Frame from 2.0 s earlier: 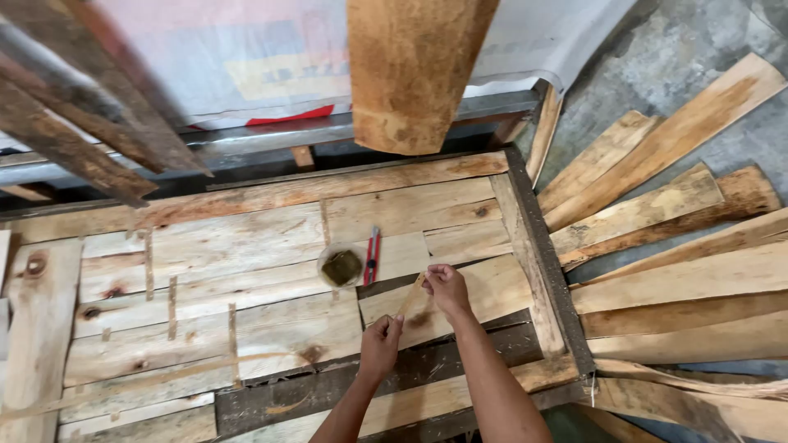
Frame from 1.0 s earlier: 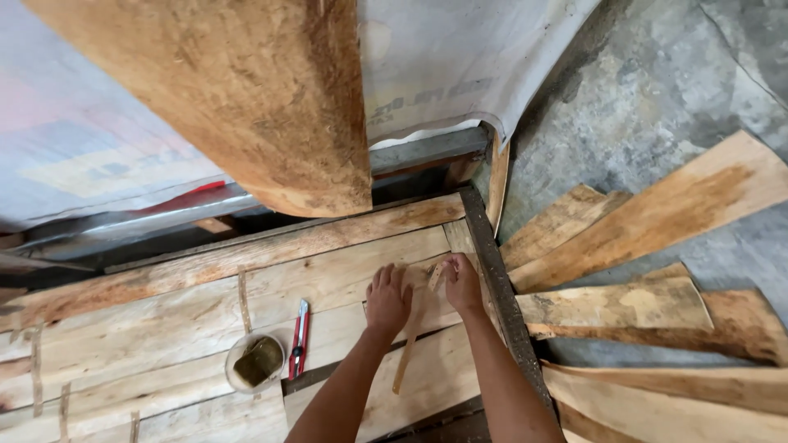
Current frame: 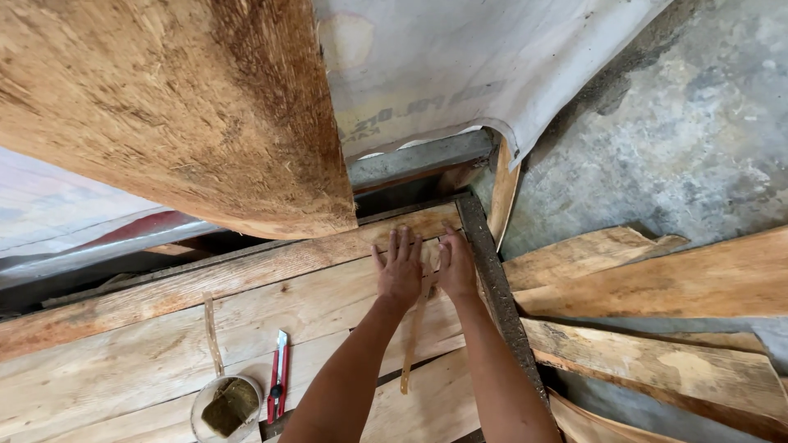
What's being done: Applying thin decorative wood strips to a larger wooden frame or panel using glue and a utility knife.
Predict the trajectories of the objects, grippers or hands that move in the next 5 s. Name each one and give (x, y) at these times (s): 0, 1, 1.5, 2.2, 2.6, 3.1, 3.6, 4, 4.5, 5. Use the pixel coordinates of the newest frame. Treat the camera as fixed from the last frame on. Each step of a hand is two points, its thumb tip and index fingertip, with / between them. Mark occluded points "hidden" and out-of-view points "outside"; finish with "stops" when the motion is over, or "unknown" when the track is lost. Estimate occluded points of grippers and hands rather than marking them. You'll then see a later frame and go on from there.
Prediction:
thin tan tape strip: (415, 322) (426, 292) (453, 303) (444, 303) stops
left hand: (418, 265)/(417, 234) (435, 276)/(437, 237) (431, 289)/(438, 240) stops
right hand: (442, 243)/(443, 239) (452, 228)/(453, 226) (449, 223)/(452, 225) (449, 223)/(455, 223) (451, 223)/(457, 225) (449, 221)/(456, 223) (448, 224)/(456, 218) (457, 241)/(449, 225) (454, 248)/(448, 224) (461, 250)/(450, 224)

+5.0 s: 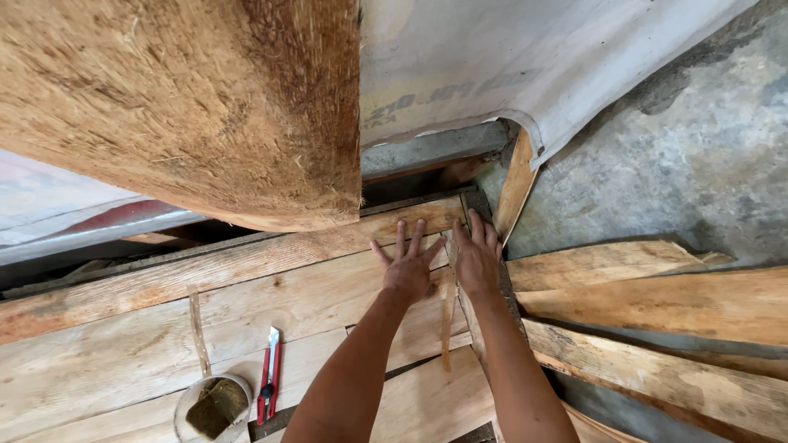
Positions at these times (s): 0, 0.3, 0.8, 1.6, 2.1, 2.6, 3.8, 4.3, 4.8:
thin tan tape strip: (448, 302) (448, 301) (446, 302) (447, 299) (445, 320) (444, 337) hidden hidden hidden
left hand: (432, 281)/(445, 237) (430, 279)/(443, 237) (436, 281)/(443, 238) (432, 279)/(437, 237) (453, 288)/(435, 278) (445, 266)/(439, 269) (465, 288)/(463, 288) (457, 297)/(459, 291) (461, 293)/(461, 288)
right hand: (466, 248)/(457, 220) (467, 256)/(452, 233) (451, 222)/(467, 218) (451, 235)/(465, 218) (452, 234)/(465, 216) (451, 236)/(466, 217) (449, 236)/(468, 212) (455, 236)/(472, 215) (461, 220)/(469, 211)

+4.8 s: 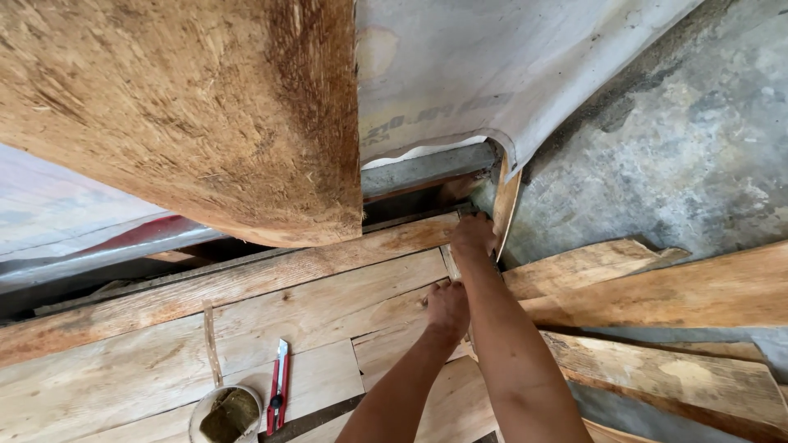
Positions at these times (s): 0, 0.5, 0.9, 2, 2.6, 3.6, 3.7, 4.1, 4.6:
thin tan tape strip: hidden hidden hidden (370, 377) outside outside outside outside outside
left hand: (463, 302)/(463, 298) (446, 303)/(441, 295) (421, 296)/(413, 278) (367, 366)/(367, 364) outside outside outside outside outside
right hand: (460, 233)/(467, 224) (452, 246)/(466, 231) (461, 262)/(463, 237) (461, 295)/(467, 273) (400, 433)/(407, 426) outside outside outside outside/(283, 407)

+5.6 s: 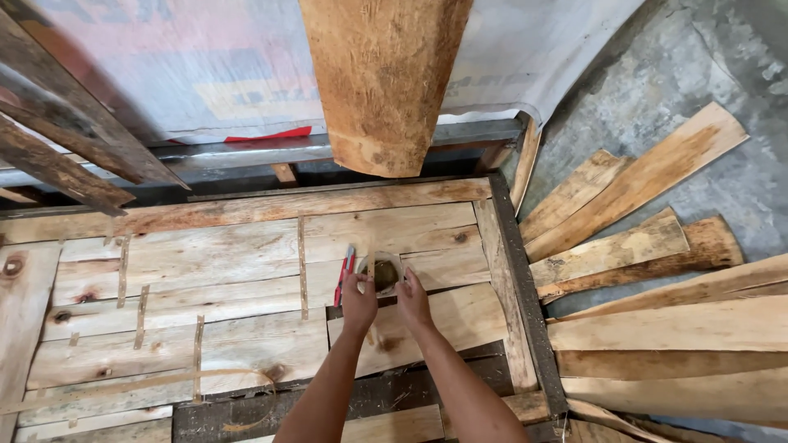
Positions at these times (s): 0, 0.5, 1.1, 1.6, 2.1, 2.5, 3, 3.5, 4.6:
thin tan tape strip: (371, 285) (377, 287) (377, 275) (386, 263) (385, 262) (383, 262) (377, 294) (372, 309) (366, 314)
left hand: (369, 278)/(367, 279) (378, 288)/(376, 291) (375, 280)/(369, 289) (380, 276)/(367, 283) (375, 279)/(372, 282) (380, 279)/(372, 285) (376, 305)/(371, 323) (369, 327)/(365, 340) (362, 342)/(362, 352)
right hand: (397, 283)/(407, 269) (383, 282)/(383, 284) (383, 267)/(402, 254) (380, 270)/(400, 257) (376, 273)/(403, 256) (377, 272)/(404, 255) (375, 272)/(401, 257) (375, 275)/(396, 265) (400, 286)/(401, 283)

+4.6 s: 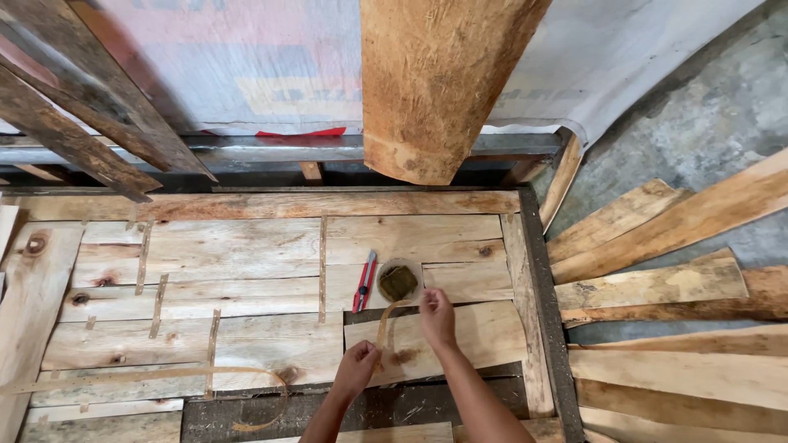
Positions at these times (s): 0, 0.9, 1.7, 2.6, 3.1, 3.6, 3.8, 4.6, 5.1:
thin tan tape strip: (385, 320) (387, 327) (428, 315) (480, 280) (483, 271) (511, 255) (515, 259) (490, 258) (502, 257)
left hand: (379, 349)/(378, 359) (384, 352)/(384, 360) (438, 352)/(431, 355) (476, 227)/(478, 206) (491, 230)/(492, 212) (498, 237)/(492, 211) (498, 237)/(492, 211) (492, 229)/(492, 212) (488, 226)/(494, 211)
right hand: (422, 295)/(423, 292) (398, 303)/(400, 301) (451, 278)/(452, 279) (509, 254)/(508, 254) (515, 253)/(512, 250) (513, 258)/(512, 258) (511, 259)/(511, 260) (523, 250)/(522, 252) (510, 220)/(512, 220)

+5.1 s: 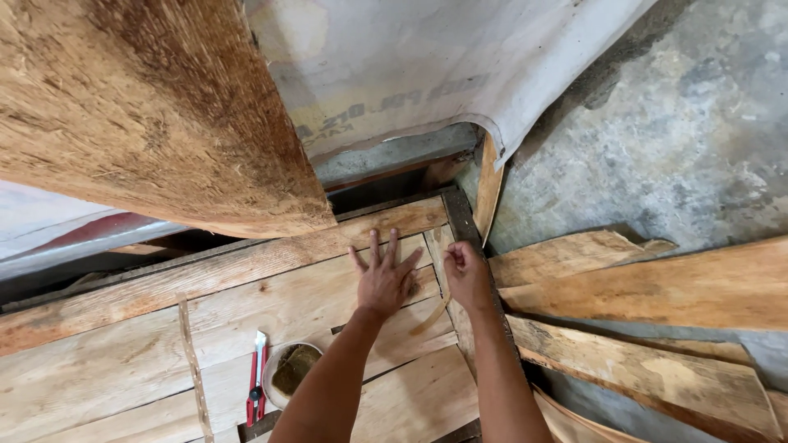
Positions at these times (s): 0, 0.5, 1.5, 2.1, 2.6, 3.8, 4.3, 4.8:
thin tan tape strip: (441, 308) (437, 287) (440, 287) (440, 288) (440, 286) (433, 274) stops
left hand: (415, 274)/(421, 250) (409, 266)/(408, 235) (413, 269)/(415, 227) stops
right hand: (445, 255)/(447, 253) (434, 245)/(444, 235) (426, 241)/(437, 230) (427, 240)/(438, 229) (428, 242)/(440, 231) (435, 253)/(429, 230) (436, 252)/(426, 227) (438, 257)/(418, 225)

